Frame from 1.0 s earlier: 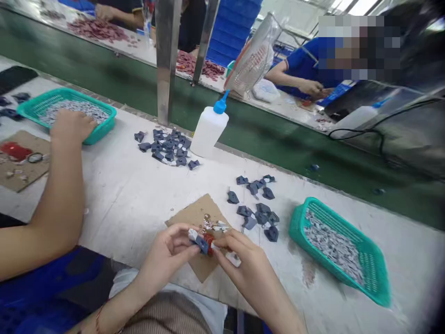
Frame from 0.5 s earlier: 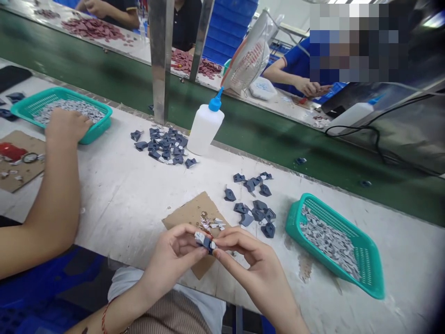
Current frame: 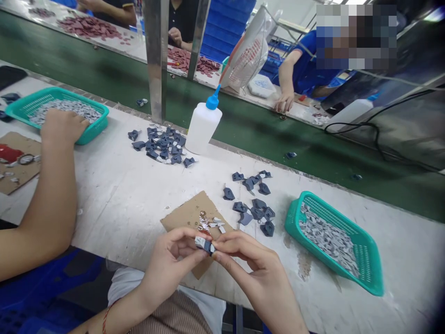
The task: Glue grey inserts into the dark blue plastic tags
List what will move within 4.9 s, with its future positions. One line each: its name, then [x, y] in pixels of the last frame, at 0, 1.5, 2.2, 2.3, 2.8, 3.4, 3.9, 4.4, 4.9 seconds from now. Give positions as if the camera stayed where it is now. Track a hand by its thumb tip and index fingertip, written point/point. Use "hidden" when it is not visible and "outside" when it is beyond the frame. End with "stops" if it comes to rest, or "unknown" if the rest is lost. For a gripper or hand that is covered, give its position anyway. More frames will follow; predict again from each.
dark blue plastic tag: [205, 245] [241, 235] [251, 130] [253, 129] [87, 66] stops
dark blue plastic tag: [290, 155] [290, 155] [290, 155] [290, 155] [284, 137] [315, 187] [257, 236] [231, 243] [252, 249]
small grey insert: [212, 249] [259, 243] hidden hidden hidden hidden hidden hidden hidden
small grey insert: hidden hidden hidden hidden hidden hidden [310, 218] [308, 212] [284, 256]
left hand: [209, 250]/[208, 240] [259, 239]/[251, 222] [234, 129]/[228, 126] [236, 128]/[230, 124] [257, 138]/[254, 134] [263, 180]/[260, 178] [265, 241]/[260, 240] [239, 246]/[238, 248] [279, 248]/[263, 258]
right hand: [214, 252]/[213, 256] [269, 234]/[247, 220] [324, 217]/[314, 212] [317, 213]/[309, 210] [310, 213]/[309, 214] [304, 215]/[305, 215] [323, 220]/[318, 219] [303, 204]/[306, 208] [278, 257]/[276, 255]

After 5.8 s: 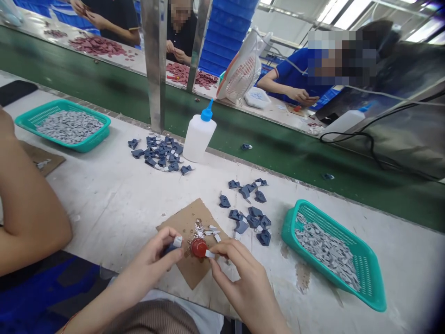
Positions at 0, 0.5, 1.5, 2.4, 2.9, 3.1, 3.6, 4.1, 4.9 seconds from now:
dark blue plastic tag: [174, 246] [171, 244] [169, 242] [188, 251] [190, 250] [195, 242] [241, 129] [126, 115] [126, 115]
dark blue plastic tag: [246, 146] [246, 146] [246, 146] hidden hidden hidden [187, 121] [188, 127] [191, 145]
dark blue plastic tag: [328, 176] [328, 176] [328, 176] [328, 176] [328, 176] [328, 176] [328, 176] [261, 139] [252, 185]
small grey insert: [210, 254] [202, 246] [208, 243] [195, 253] [198, 251] [204, 242] hidden hidden hidden
left hand: [187, 246]/[184, 246] [175, 244]/[176, 240] [172, 226]/[178, 221] [189, 255]/[206, 226] [196, 255]/[214, 228] [201, 249]/[217, 215] [193, 119]/[191, 115] [193, 122]/[190, 116] [201, 139]/[194, 134]
right hand: [215, 257]/[211, 257] [208, 249]/[203, 254] [207, 243]/[210, 248] [199, 253]/[196, 257] [199, 238]/[191, 226] [204, 228]/[198, 225] [233, 142]/[236, 140] [248, 145]/[250, 142] [243, 183]/[243, 180]

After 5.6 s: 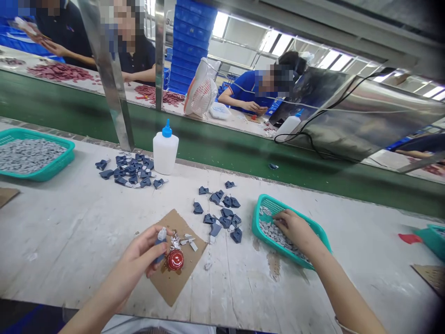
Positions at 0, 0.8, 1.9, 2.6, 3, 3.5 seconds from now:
dark blue plastic tag: [160, 247] [170, 260] [149, 272] [129, 269] [135, 259] [149, 254]
small grey insert: [274, 221] [196, 257] [175, 269] [175, 256] stops
left hand: [171, 238]/[171, 234] [196, 252]/[198, 252] [176, 264]/[173, 269] [131, 253]/[146, 248] [137, 244]/[149, 238] [149, 252]/[153, 245]
right hand: [275, 220]/[272, 222] [195, 256]/[194, 251] [179, 275]/[172, 269] [179, 256]/[175, 260] stops

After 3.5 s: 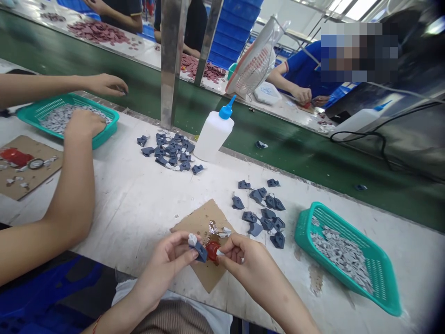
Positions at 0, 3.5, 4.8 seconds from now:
dark blue plastic tag: [199, 249] [179, 123] [179, 123]
dark blue plastic tag: [362, 187] [332, 176] [333, 270]
small grey insert: hidden [379, 295] [346, 275]
left hand: [200, 247]/[200, 239] [314, 178]/[311, 172] [314, 270]/[318, 258]
right hand: [223, 252]/[222, 258] [386, 306]/[370, 291] [368, 273]/[350, 254]

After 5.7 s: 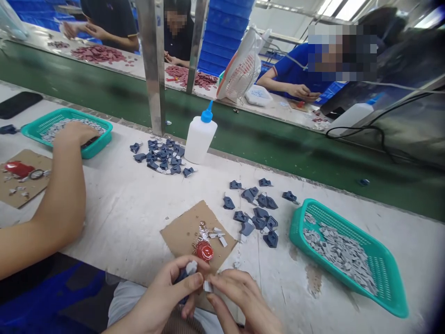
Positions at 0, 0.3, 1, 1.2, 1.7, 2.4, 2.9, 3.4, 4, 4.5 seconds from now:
dark blue plastic tag: [185, 273] [182, 279] [173, 275] [180, 277] [191, 269] [207, 263] [211, 264] [215, 275] [212, 198] [207, 138]
small grey insert: [207, 286] [202, 289] [206, 251] [206, 251] [205, 250] [211, 252] [205, 261] [214, 277] [243, 206] hidden
left hand: [205, 271]/[209, 271] [202, 283]/[203, 272] [170, 248]/[176, 250] [174, 252]/[178, 249] [181, 253]/[180, 243] [196, 256]/[191, 245] [203, 264]/[199, 255] [212, 279]/[210, 264] [241, 201]/[240, 197] [236, 140]/[230, 137]
right hand: [214, 296]/[210, 281] [208, 295]/[198, 280] [211, 252]/[207, 256] [209, 249]/[206, 260] [207, 247]/[204, 258] [211, 253]/[211, 257] [206, 264]/[206, 268] [221, 259]/[208, 252] [318, 243]/[302, 237] [308, 219]/[309, 219]

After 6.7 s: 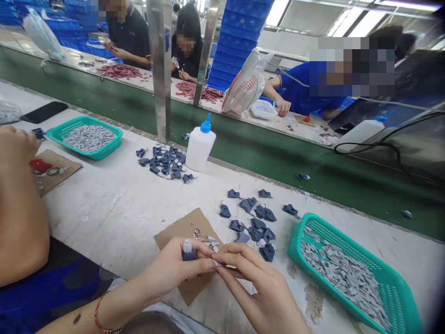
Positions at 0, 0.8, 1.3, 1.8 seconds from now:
dark blue plastic tag: [188, 252] [160, 245] [168, 251] [178, 254]
small grey insert: [218, 264] [196, 257] stops
left hand: [220, 260]/[215, 264] [162, 243]/[174, 232] [173, 254]/[176, 249] [183, 258]/[182, 252]
right hand: [221, 266]/[209, 260] [200, 257]/[193, 262] [199, 257]/[192, 264] [195, 258]/[191, 260]

